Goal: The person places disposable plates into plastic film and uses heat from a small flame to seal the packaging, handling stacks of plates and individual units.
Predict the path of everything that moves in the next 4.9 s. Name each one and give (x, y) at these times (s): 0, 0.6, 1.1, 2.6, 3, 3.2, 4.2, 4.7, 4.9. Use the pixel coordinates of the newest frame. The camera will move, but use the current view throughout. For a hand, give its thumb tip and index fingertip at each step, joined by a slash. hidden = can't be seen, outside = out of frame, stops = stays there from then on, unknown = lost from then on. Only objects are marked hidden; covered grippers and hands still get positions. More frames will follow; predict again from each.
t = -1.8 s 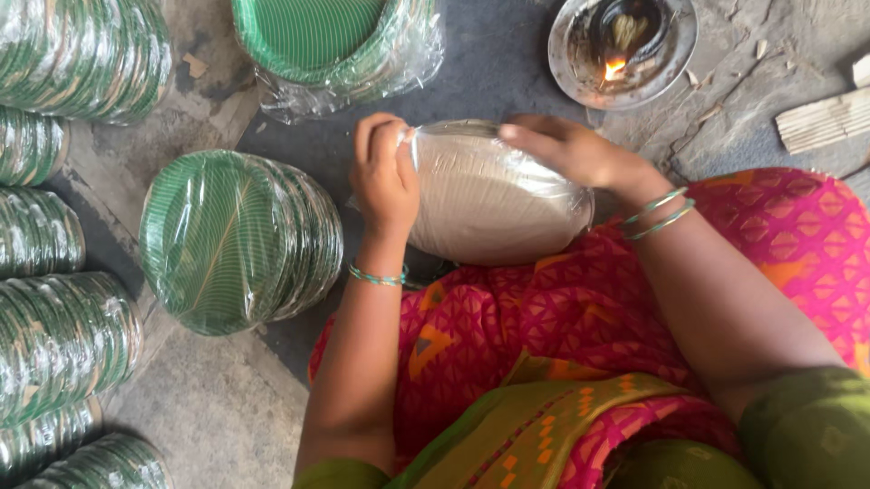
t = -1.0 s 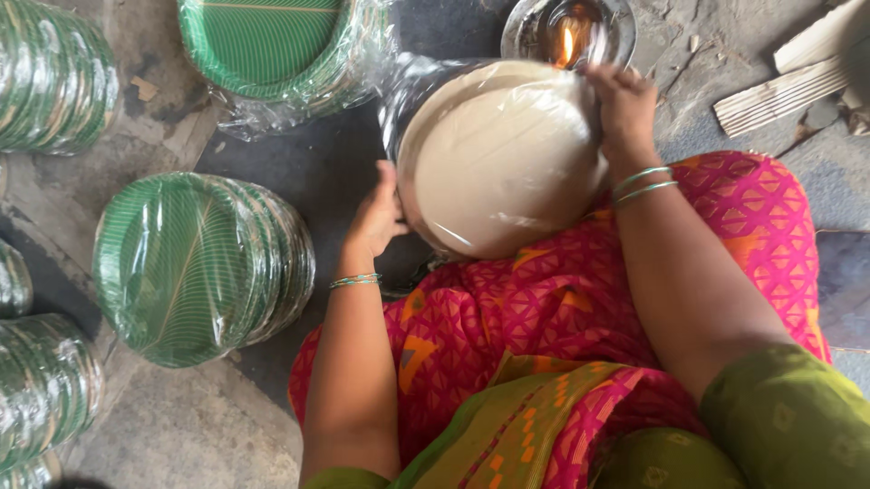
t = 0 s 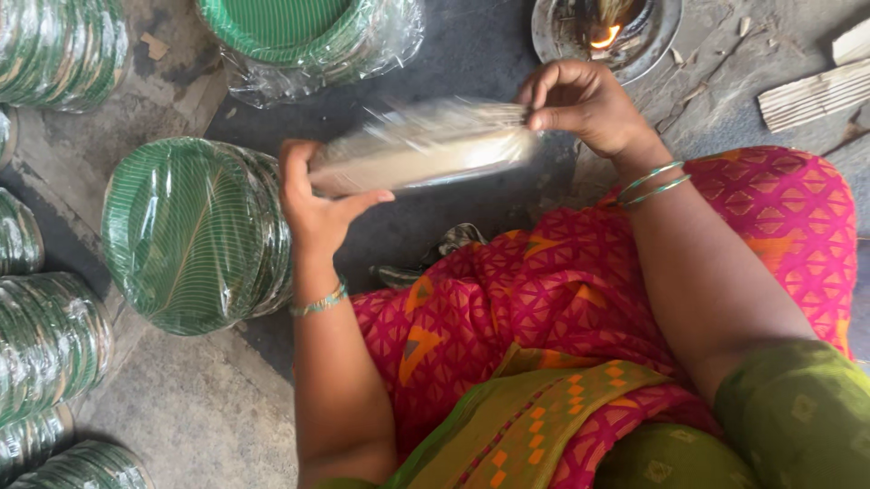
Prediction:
pack of green plates in plastic film: (424, 149) (453, 121) (505, 234) (469, 159) (492, 184) (510, 163) (353, 180) (184, 246) (144, 251)
left hand: (393, 190)/(335, 148) (408, 222)/(396, 221) (192, 152)/(201, 151) (359, 85)/(360, 80) (453, 85)/(452, 81) (405, 93)/(405, 98) (307, 209)/(246, 175) (189, 348)/(148, 350) (151, 330)/(87, 319)
right hand: (531, 120)/(536, 104) (554, 168)/(565, 163) (584, 25)/(592, 26) (523, 113)/(519, 100) (483, 113)/(485, 100) (545, 73)/(547, 74) (434, 193)/(423, 155) (258, 264)/(230, 272) (281, 216)/(239, 216)

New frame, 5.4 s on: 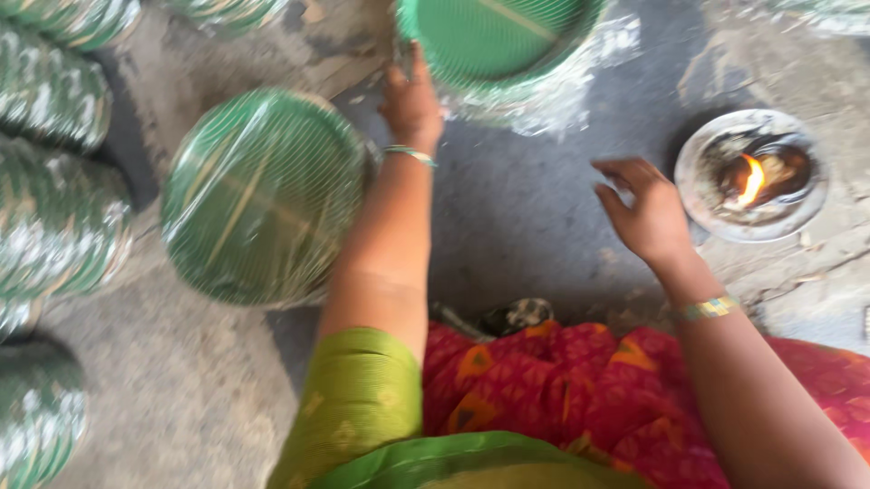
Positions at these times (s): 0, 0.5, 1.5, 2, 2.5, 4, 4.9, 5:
pack of green plates in plastic film: (500, 30) (515, 28) (547, 166) (577, 294) (551, 309) (564, 317) (581, 204) (583, 195)
left hand: (429, 90)/(415, 41) (441, 80)/(420, 18) unknown
right hand: (601, 189)/(602, 167) (630, 214)/(628, 199) (649, 211)/(655, 180) (629, 296)/(629, 236) (596, 325)/(616, 278) (569, 348)/(589, 317) (640, 242)/(668, 224) (636, 229)/(680, 213)

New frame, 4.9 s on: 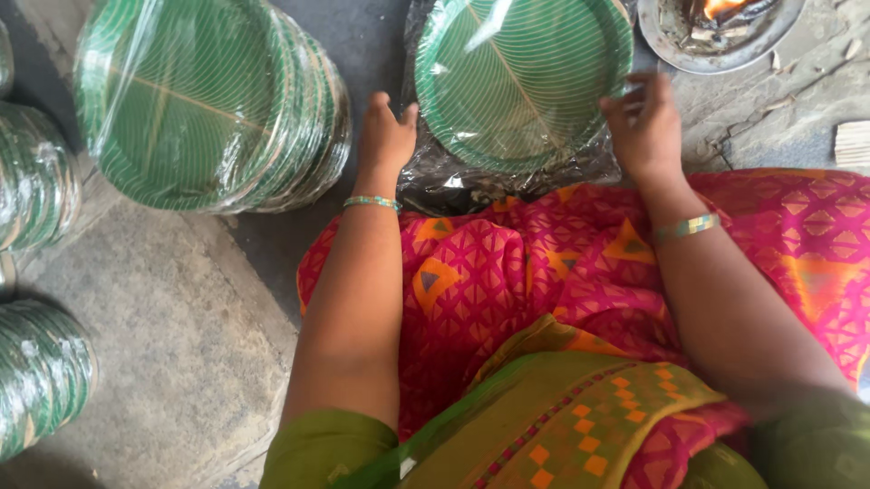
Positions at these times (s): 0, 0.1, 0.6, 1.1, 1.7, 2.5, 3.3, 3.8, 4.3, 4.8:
pack of green plates in plastic film: (523, 75) (526, 67) (529, 63) (631, 220) (529, 108) (569, 94) (555, 128) (574, 103) (545, 96) (543, 50)
left hand: (411, 117)/(381, 103) (431, 99)/(382, 88) (460, 119)/(463, 129) (358, 145)/(340, 122) outside outside (414, 23)/(441, 39) (508, 102)/(472, 82) (475, 77)/(445, 53) (507, 155)/(497, 94)
right hand: (593, 115)/(621, 92) (591, 104)/(636, 81) (612, 124)/(607, 133) (635, 131)/(622, 117) (634, 36)/(648, 30) (682, 41)/(695, 26) (591, 45)/(578, 34) (701, 45)/(693, 51) (678, 57)/(680, 54) (663, 52)/(660, 55)

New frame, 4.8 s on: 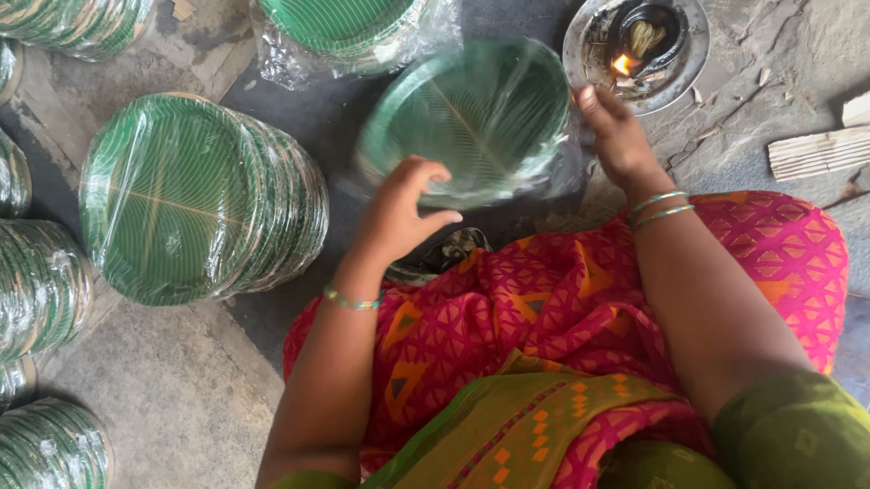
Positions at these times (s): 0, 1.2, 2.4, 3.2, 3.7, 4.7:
pack of green plates in plastic film: (469, 122) (446, 60) (501, 170) (543, 152) (516, 139) (120, 195)
left hand: (452, 216)/(432, 167) (326, 106)/(323, 95) (400, 88)/(397, 89) (436, 136)/(446, 154) (437, 142)/(411, 125) (136, 310)/(80, 304)
right hand: (575, 110)/(576, 111) (584, 91)/(572, 107) (580, 130)/(580, 109) (638, 72)/(634, 80) (626, 93)/(628, 90) (273, 198)/(233, 201)

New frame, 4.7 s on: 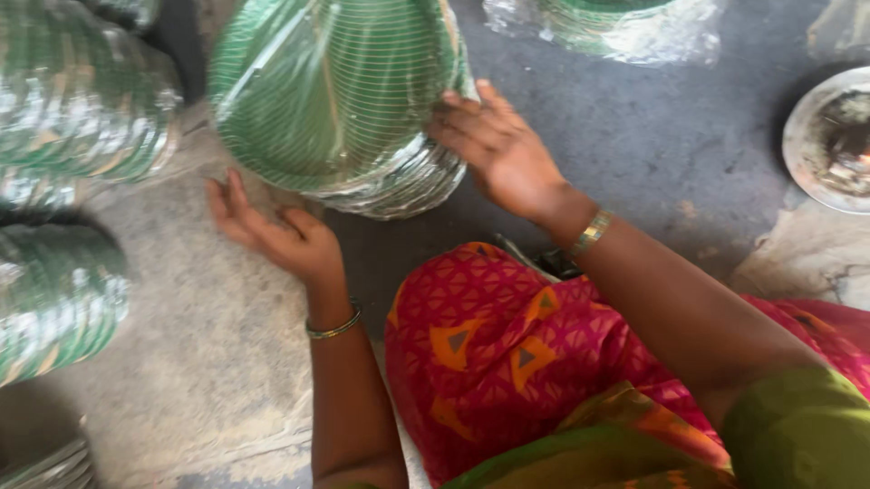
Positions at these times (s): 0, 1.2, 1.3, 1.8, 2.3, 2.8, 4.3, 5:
pack of green plates in plastic film: (612, 11) outside (816, 49) (694, 149) (643, 159) (690, 152) (689, 210) (683, 238)
left hand: (290, 200)/(248, 172) outside outside (536, 84)/(555, 73) (570, 163)/(517, 144) (618, 193)/(614, 198) (756, 88)/(734, 90) (727, 127)/(727, 122)
right hand: (476, 146)/(439, 131) (784, 171)/outside (843, 195)/outside outside (694, 235)/(766, 232) (793, 240)/(769, 239) (866, 188)/outside (805, 198)/(766, 186)

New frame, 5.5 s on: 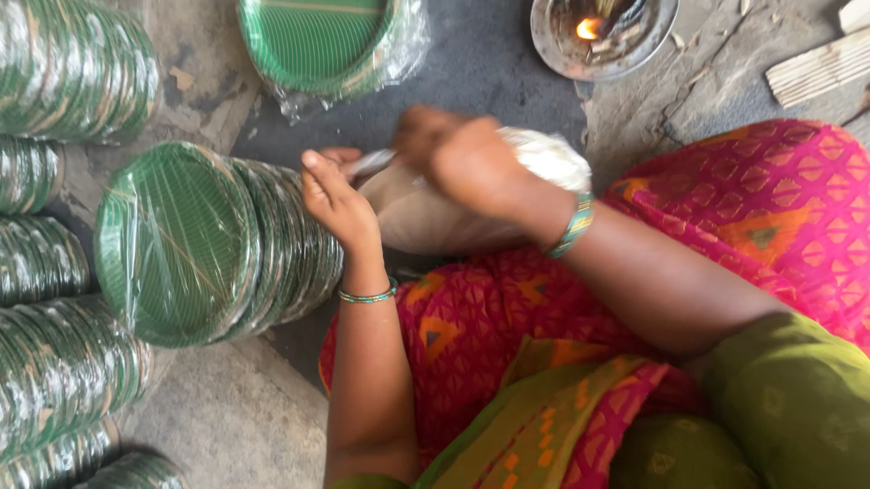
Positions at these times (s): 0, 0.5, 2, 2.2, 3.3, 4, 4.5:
pack of green plates in plastic film: (469, 197) (517, 154) (461, 137) (456, 149) (482, 161) (474, 176) (473, 220)
left hand: (315, 159)/(347, 163) (448, 183)/(417, 156) (417, 235)/(408, 232) (418, 247)/(421, 253) (378, 132)/(379, 139) (355, 125)/(354, 128) (407, 145)/(411, 142)
right hand: (429, 157)/(412, 141) (604, 63)/(605, 71) (563, 175)/(567, 178) (567, 175)/(572, 170) (550, 82)/(550, 84) (549, 116)/(541, 90) (439, 164)/(438, 151)

